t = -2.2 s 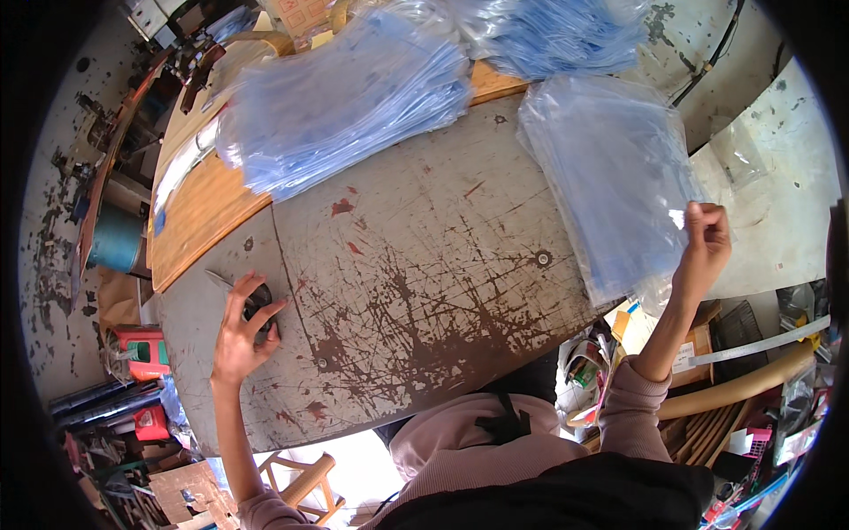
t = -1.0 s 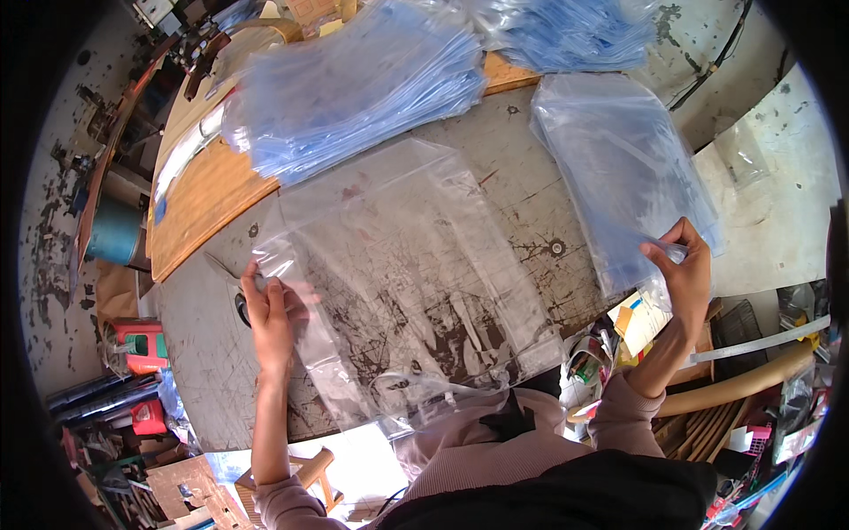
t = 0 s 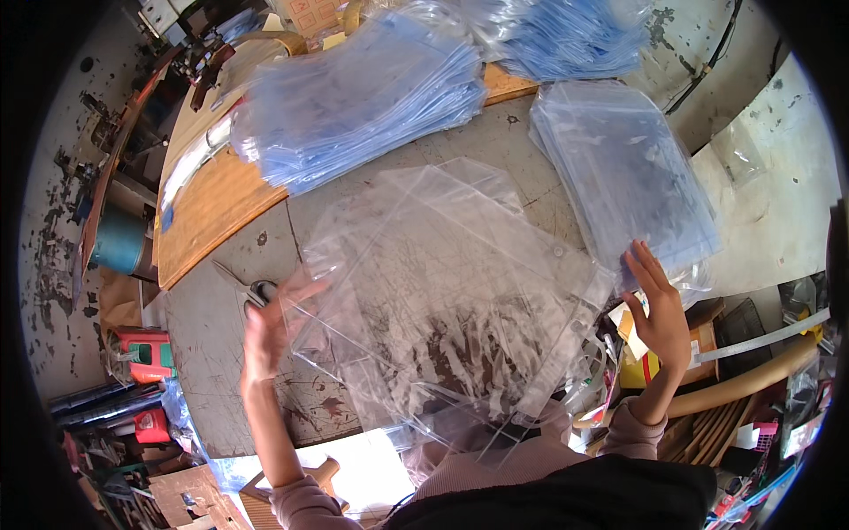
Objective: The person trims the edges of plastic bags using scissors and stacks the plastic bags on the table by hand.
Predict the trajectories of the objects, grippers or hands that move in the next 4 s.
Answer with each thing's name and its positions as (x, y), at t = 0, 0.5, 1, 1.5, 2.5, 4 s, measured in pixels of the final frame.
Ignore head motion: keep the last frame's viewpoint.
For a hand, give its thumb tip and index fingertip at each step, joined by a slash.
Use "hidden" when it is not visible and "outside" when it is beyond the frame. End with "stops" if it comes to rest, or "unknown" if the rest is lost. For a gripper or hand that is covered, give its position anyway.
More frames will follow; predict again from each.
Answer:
left hand: (257, 293)/(308, 298) (309, 262)/(276, 238) (306, 262)/(310, 253) (294, 255)/(297, 249) (261, 258)/(299, 256) (292, 261)/(301, 258)
right hand: (629, 293)/(630, 251) (675, 265)/(671, 239) (607, 292)/(618, 251) (602, 342)/(594, 307) (479, 465)/(451, 445) (669, 269)/(647, 254)

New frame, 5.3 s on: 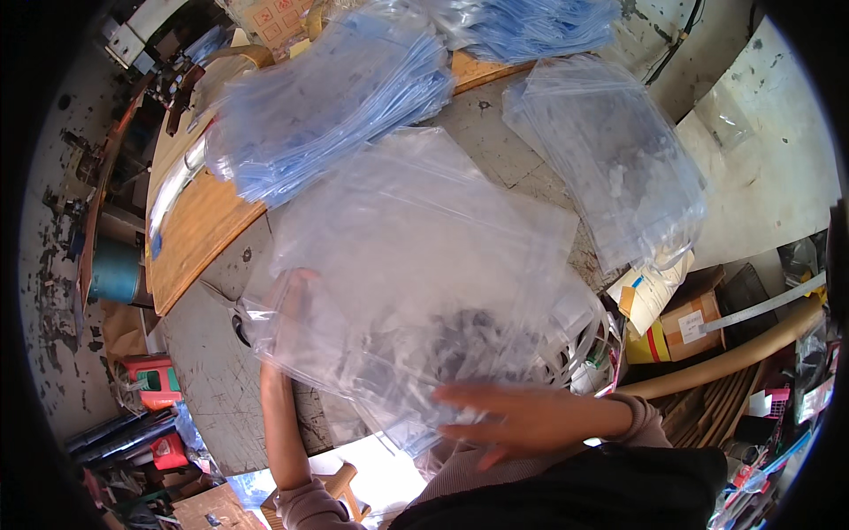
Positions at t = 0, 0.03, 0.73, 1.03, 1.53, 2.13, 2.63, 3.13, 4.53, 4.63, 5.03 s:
stack of clear plastic bags: (418, 285) (411, 290) (420, 290) (418, 283) (420, 286) (426, 284) (416, 293) (409, 291) (427, 321) (420, 314) (420, 322)
left hand: (300, 287)/(309, 285) (299, 289)/(308, 288) (240, 281)/(286, 262) (227, 287)/(278, 282) (224, 311)/(276, 293) (285, 293)/(268, 280) (428, 362)/(451, 330) (335, 374)/(321, 350) (328, 362)/(330, 333) (325, 365)/(332, 338) (330, 345)/(322, 320)
right hand: (487, 437)/(457, 409) (495, 429)/(465, 399) (600, 299)/(593, 275) (502, 407)/(473, 375) (627, 237)/(616, 211) (623, 244)/(609, 203) (729, 177)/(722, 159) (527, 369)/(500, 307) (532, 265)/(508, 258) (535, 274)/(509, 258) (505, 282)/(497, 248)

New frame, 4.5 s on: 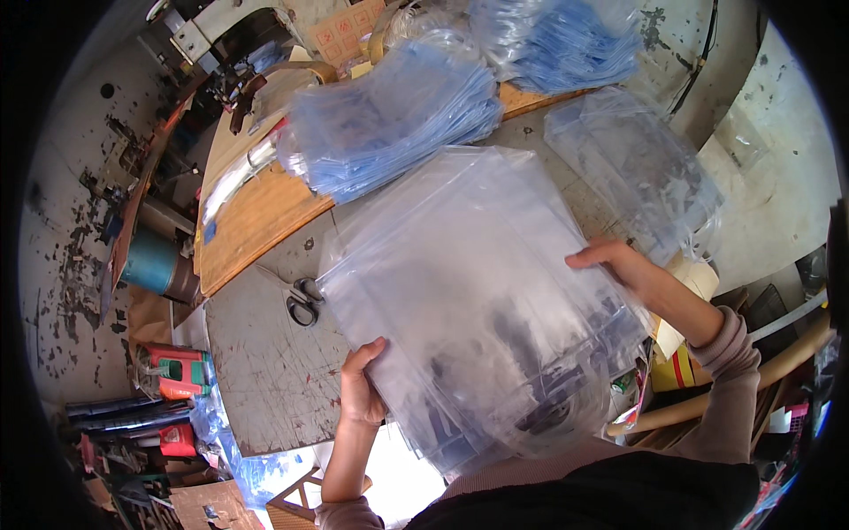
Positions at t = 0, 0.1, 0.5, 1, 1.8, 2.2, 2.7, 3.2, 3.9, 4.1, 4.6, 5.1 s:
stack of clear plastic bags: (480, 302) (475, 295) (474, 303) (411, 156) (459, 206) (479, 253) (482, 247) (473, 223) (479, 178) (476, 164) (468, 138) (471, 161)
left hand: (380, 342)/(381, 322) (377, 345)/(383, 325) (386, 324)/(377, 307) (283, 117)/(277, 95) (480, 334)/(502, 321) (438, 387)/(466, 367) (366, 248)/(361, 243) (378, 263)/(349, 237) (342, 317)/(321, 262) (349, 275)/(318, 244) (352, 292)/(317, 248) (349, 285)/(323, 262)
right hand: (571, 260)/(549, 259) (574, 266)/(550, 259) (547, 276)/(540, 252) (536, 214)/(546, 175) (452, 101)/(405, 68) (487, 153)/(494, 134) (560, 217)/(588, 175) (590, 202)/(598, 157) (620, 214)/(626, 172) (600, 202)/(607, 160) (592, 196)/(618, 143) (604, 207)/(609, 170)

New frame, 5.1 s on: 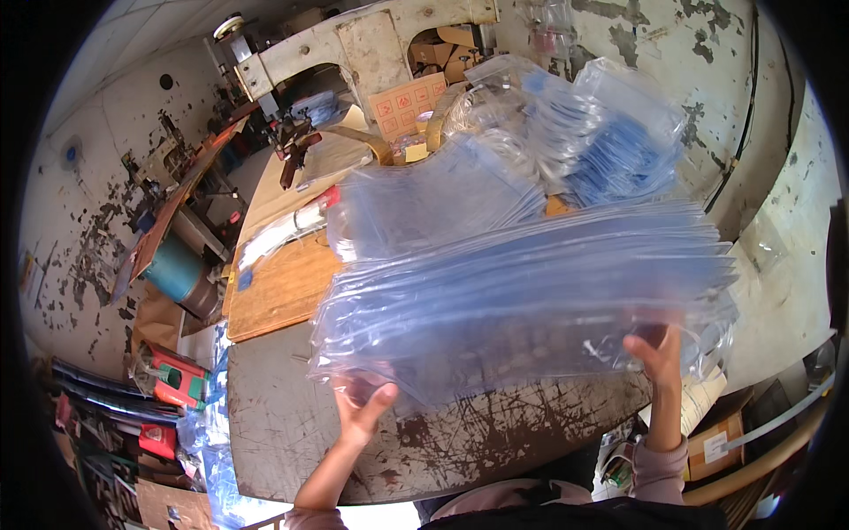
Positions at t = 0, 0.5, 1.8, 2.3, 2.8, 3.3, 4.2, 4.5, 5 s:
stack of clear plastic bags: (520, 302) (529, 296) (541, 431) (538, 429) (541, 417) (544, 425) (518, 308) (524, 389) (512, 390)
left hand: (389, 389)/(366, 358) (410, 409)/(389, 371) (363, 375)/(399, 365) (371, 397)/(385, 360) (375, 367)/(405, 353) (380, 385)/(398, 354) (393, 356)/(376, 329) (368, 320)/(366, 276) (359, 346)/(378, 325)
right hand: (627, 340)/(638, 300) (631, 361)/(647, 306) (643, 356)/(660, 318) (643, 353)/(657, 317) (647, 350)/(655, 316) (647, 342)/(650, 310) (658, 305)/(669, 281) (632, 303)/(634, 299) (600, 306)/(602, 302)

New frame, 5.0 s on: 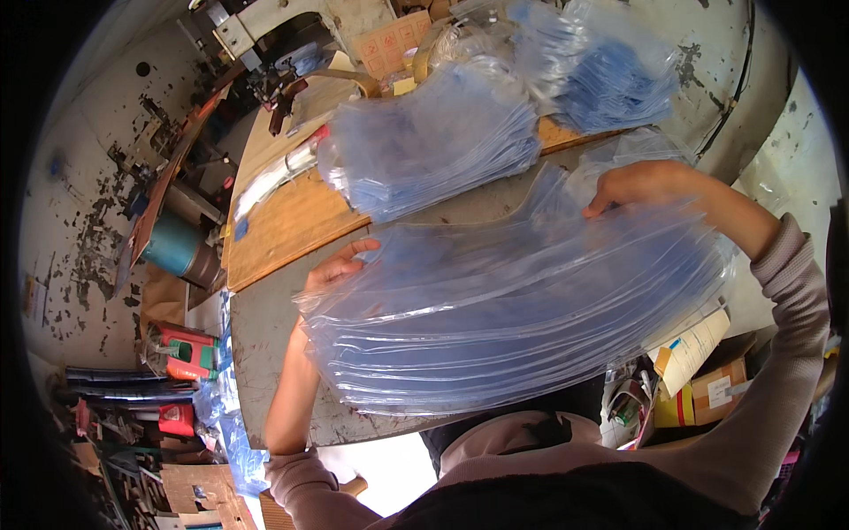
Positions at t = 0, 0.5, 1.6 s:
left hand: (353, 265)/(371, 244) (355, 262)/(377, 241) (372, 258)/(388, 236)
right hand: (595, 215)/(597, 216) (590, 212)/(616, 217) (605, 212)/(628, 213)

